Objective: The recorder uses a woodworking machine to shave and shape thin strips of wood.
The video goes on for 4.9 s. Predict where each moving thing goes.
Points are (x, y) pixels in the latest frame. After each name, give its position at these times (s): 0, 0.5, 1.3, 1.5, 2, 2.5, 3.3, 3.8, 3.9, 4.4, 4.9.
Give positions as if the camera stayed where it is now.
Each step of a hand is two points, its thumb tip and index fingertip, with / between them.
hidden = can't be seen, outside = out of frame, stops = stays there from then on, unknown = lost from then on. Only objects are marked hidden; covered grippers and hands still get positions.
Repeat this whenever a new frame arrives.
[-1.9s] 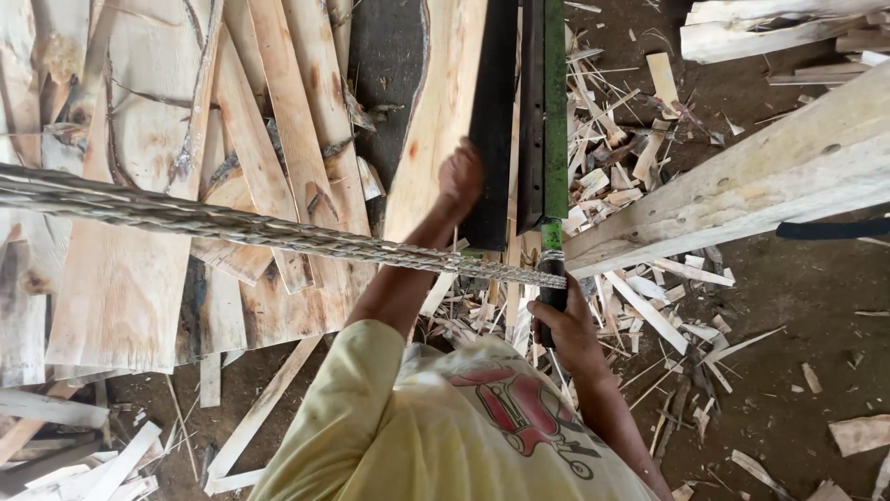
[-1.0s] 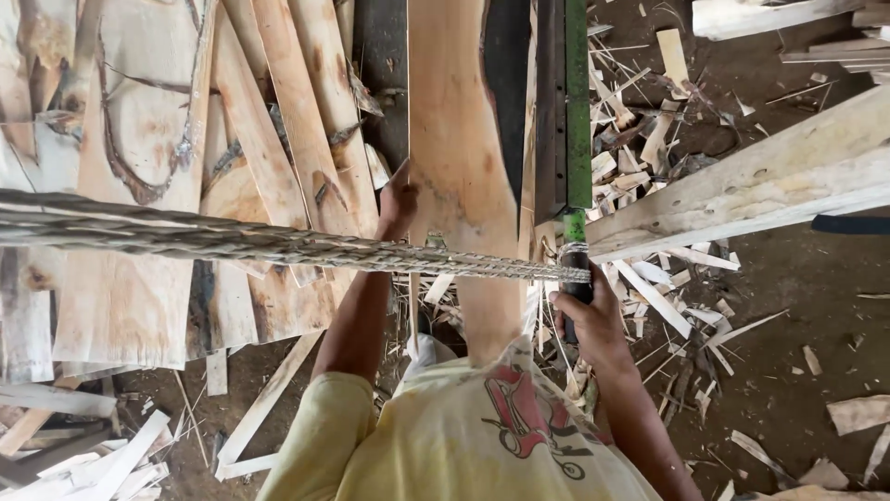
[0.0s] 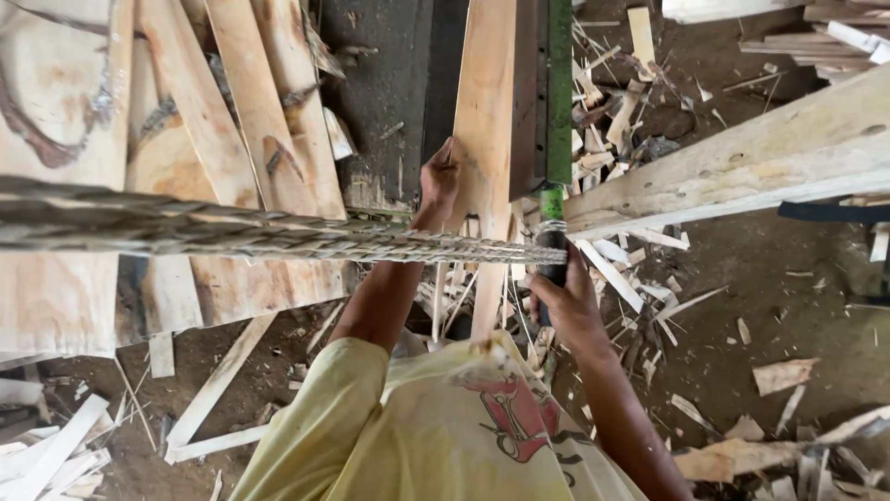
green cutter blade lever with black handle: (556, 139) (547, 144) (549, 140) (547, 147) (543, 151) (528, 155) (544, 150) (542, 152) (543, 156) (525, 139) (531, 137)
wood veneer piece with wavy edge: (487, 146) (483, 161) (489, 133) (488, 134) (485, 132) (472, 125) (492, 127) (492, 127) (493, 126) (440, 106) (408, 99)
left hand: (455, 168)/(450, 137) (453, 185)/(447, 162) (465, 135)/(461, 112) (470, 130)/(463, 109) (471, 127)/(464, 106) (466, 128)/(460, 105) (478, 131)/(470, 94) (482, 132)/(471, 95) (478, 131)/(472, 94) (441, 139)/(437, 115) (404, 129)/(403, 131)
right hand: (530, 275)/(545, 243) (522, 281)/(537, 246) (520, 278)/(535, 247) (520, 284)/(538, 253) (513, 282)/(530, 253) (515, 285)/(531, 254) (521, 273)/(536, 252) (516, 272)/(535, 251) (519, 273)/(536, 254) (503, 271)/(527, 248) (505, 274)/(523, 253)

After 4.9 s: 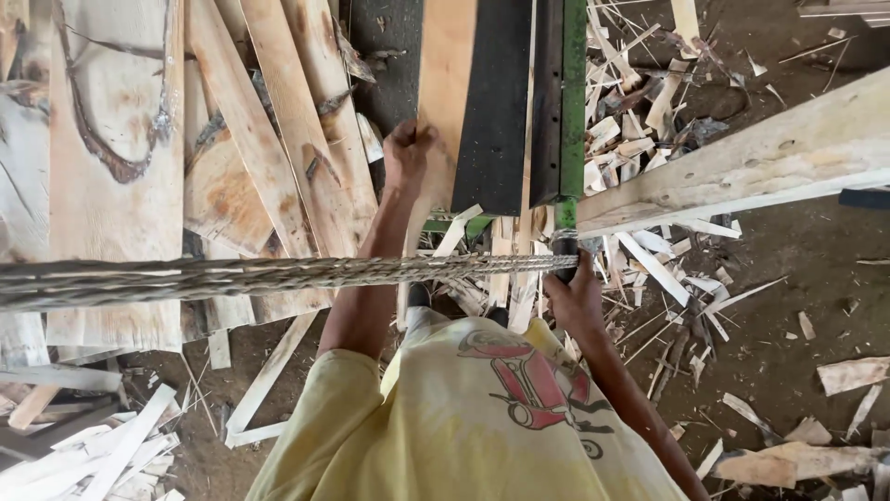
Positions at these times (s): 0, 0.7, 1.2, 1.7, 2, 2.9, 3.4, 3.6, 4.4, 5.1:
green cutter blade lever with black handle: (570, 136) (479, 129) (428, 100) (513, 148) (528, 145) (504, 156) (490, 154) (482, 152) (505, 171) (445, 193)
wood veneer piece with wavy edge: (442, 104) (283, 117) (301, 131) (321, 125) (311, 102) (309, 177) (302, 175) (300, 153) (321, 134) (315, 204)
left hand: (439, 134)/(438, 137) (426, 126)/(427, 127) (426, 135)/(423, 134) (440, 131)/(434, 132) (430, 130)/(423, 128) (363, 195)/(368, 194) (355, 149)/(353, 148) (372, 153)/(370, 151) (410, 144)/(411, 144) (377, 221)/(372, 214)
right hand: (547, 277)/(565, 255) (544, 278)/(561, 251) (553, 274)/(568, 249) (536, 281)/(553, 259) (538, 275)/(555, 263) (553, 286)/(565, 268) (568, 293)/(579, 260) (560, 291)/(572, 255) (545, 276)/(557, 262) (561, 252)/(546, 243)

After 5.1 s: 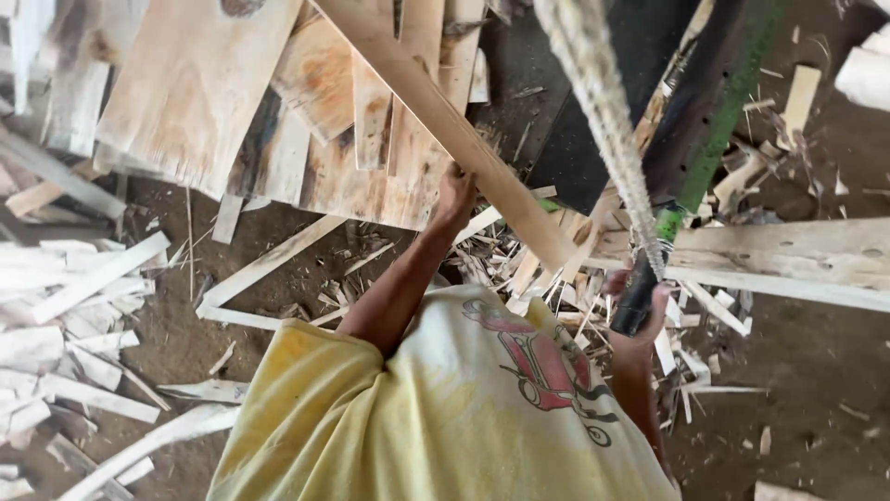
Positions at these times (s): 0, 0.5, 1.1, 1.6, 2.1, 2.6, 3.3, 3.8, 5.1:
green cutter blade lever with black handle: (709, 146) (663, 134) (663, 134) (663, 134) (663, 134) (663, 134) (682, 160) (659, 169) (664, 169)
wood veneer piece with wavy edge: (438, 118) (418, 117) (214, 1) stops
wood strip with notched end: (420, 42) (420, 42) (420, 42) outside (453, 6) outside (435, 30) (465, 5) (452, 71)
left hand: (473, 166)/(467, 158) (426, 159)/(426, 149) (390, 99)/(378, 91) (442, 180)/(439, 183) (468, 133)/(482, 124) (460, 85)/(462, 82) (504, 93)/(498, 95) (494, 73)/(492, 76) (448, 95)/(454, 102)
right hand: (637, 279)/(622, 265) (498, 261)/(497, 252) (399, 196)/(401, 185) (441, 171)/(448, 163) (485, 239)/(483, 240) (622, 259)/(625, 244) (600, 277)/(609, 270) (566, 279)/(585, 269) (583, 304)/(603, 287)

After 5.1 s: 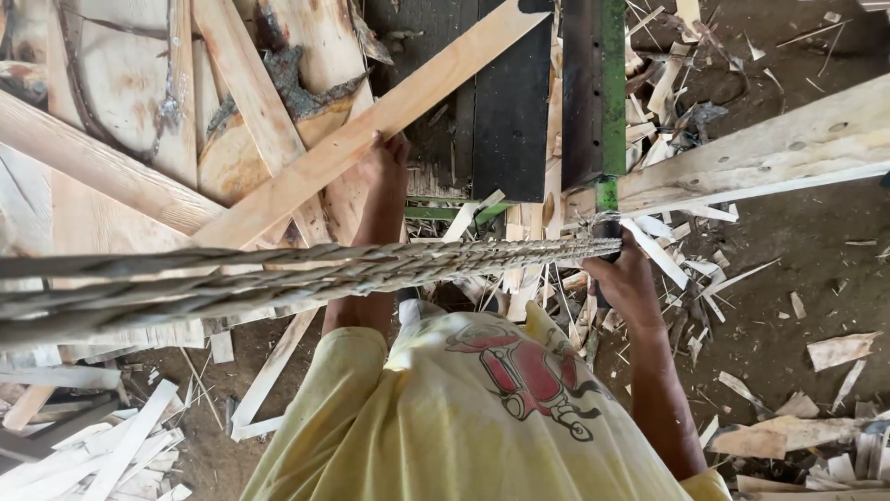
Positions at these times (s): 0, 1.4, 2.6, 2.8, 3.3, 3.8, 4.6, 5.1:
green cutter blade lever with black handle: (609, 132) (577, 136) (576, 115) (584, 116) (582, 100) (579, 105) (621, 114) (621, 114)
wood strip with notched end: (369, 125) (314, 107) outside stops
long tapered pale wood strip: (257, 97) (257, 97) (257, 97) (225, 128) (246, 142) (322, 159) (451, 123) (407, 129)
left hand: (375, 131)/(382, 133) (350, 108)/(347, 105) (322, 186)/(267, 180) (323, 194)/(276, 185) (355, 192)/(347, 166) (432, 212)/(430, 191) (478, 227)/(480, 216) (385, 179)/(385, 155)
right hand: (594, 266)/(604, 240) (558, 258)/(566, 245) (620, 215)/(615, 202) (619, 218)/(612, 206) (608, 224)/(604, 204) (615, 242)/(580, 217) (483, 266)/(493, 232) (455, 251)/(455, 228)

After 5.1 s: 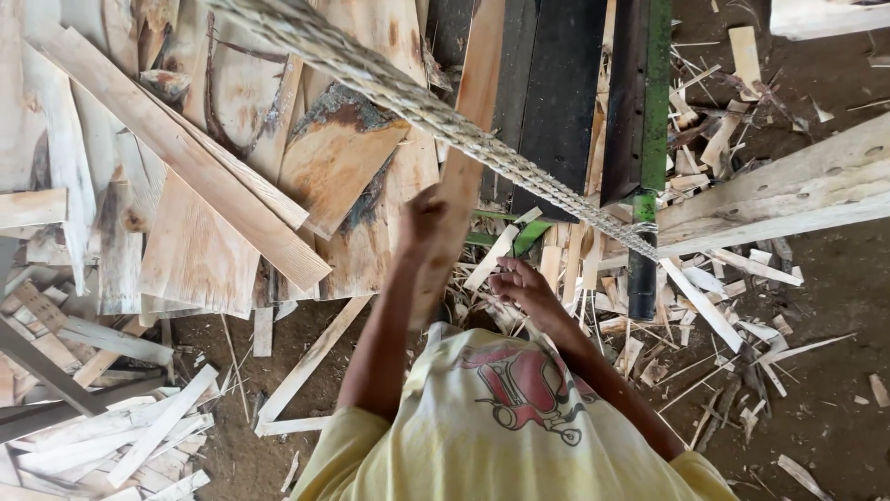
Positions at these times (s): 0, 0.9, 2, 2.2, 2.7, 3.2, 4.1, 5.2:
green cutter blade lever with black handle: (651, 146) (651, 146) (648, 130) (637, 159) (623, 162) (669, 163) (661, 175) (665, 140)
long tapered pale wood strip: (463, 160) (452, 172) (397, 125) (398, 124) (365, 107) (503, 167) (477, 178) (474, 195)
left hand: (436, 211)/(439, 191) (416, 229)/(418, 224) (362, 137)/(345, 131) (362, 140)/(348, 134) (335, 119)/(320, 111) (472, 163)/(472, 159) (448, 188)/(455, 181) (466, 190)/(464, 153)
right hand: (494, 282)/(496, 263) (455, 258)/(437, 228) (645, 270)/(654, 262) (623, 278)/(630, 262) (597, 290)/(607, 271) (615, 280)/(621, 274) (622, 267)/(630, 261) (516, 240)/(532, 215)

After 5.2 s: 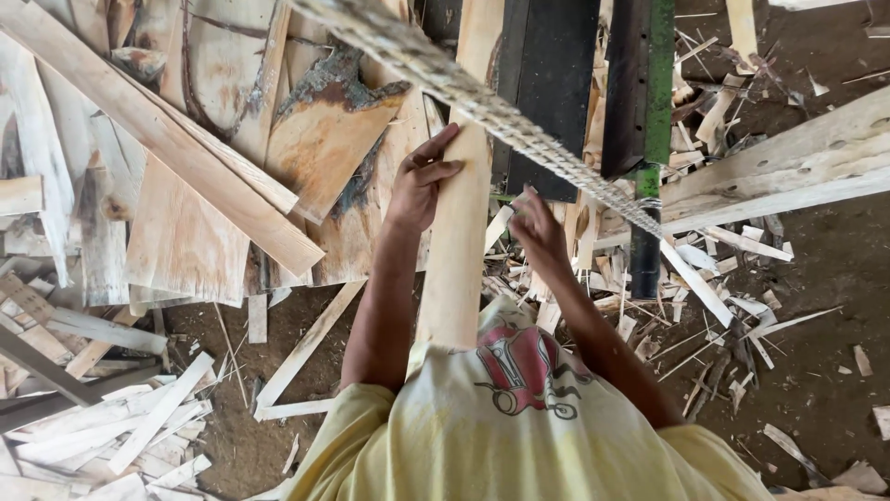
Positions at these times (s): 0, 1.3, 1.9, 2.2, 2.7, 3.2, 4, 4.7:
green cutter blade lever with black handle: (656, 136) (656, 136) (656, 136) (656, 136) (690, 126) (677, 106) (669, 116) (653, 121)
long tapered pale wood strip: (463, 174) (362, 101) (543, 116) (550, 144) (549, 147) (560, 120) (554, 132) (541, 118)
left hand: (457, 167)/(454, 128) (342, 107)/(347, 103) (531, 187)/(530, 178) (533, 243)/(540, 233) (534, 216)/(526, 182) (555, 178)/(558, 157) (541, 168)/(536, 141) (539, 204)/(523, 175)
right hand: (510, 219)/(526, 193) (440, 173)/(443, 150) (552, 243)/(551, 243) (554, 226)/(557, 230) (665, 232)/(639, 224) (611, 242)/(631, 210) (606, 247)/(621, 223) (605, 253)/(619, 228)

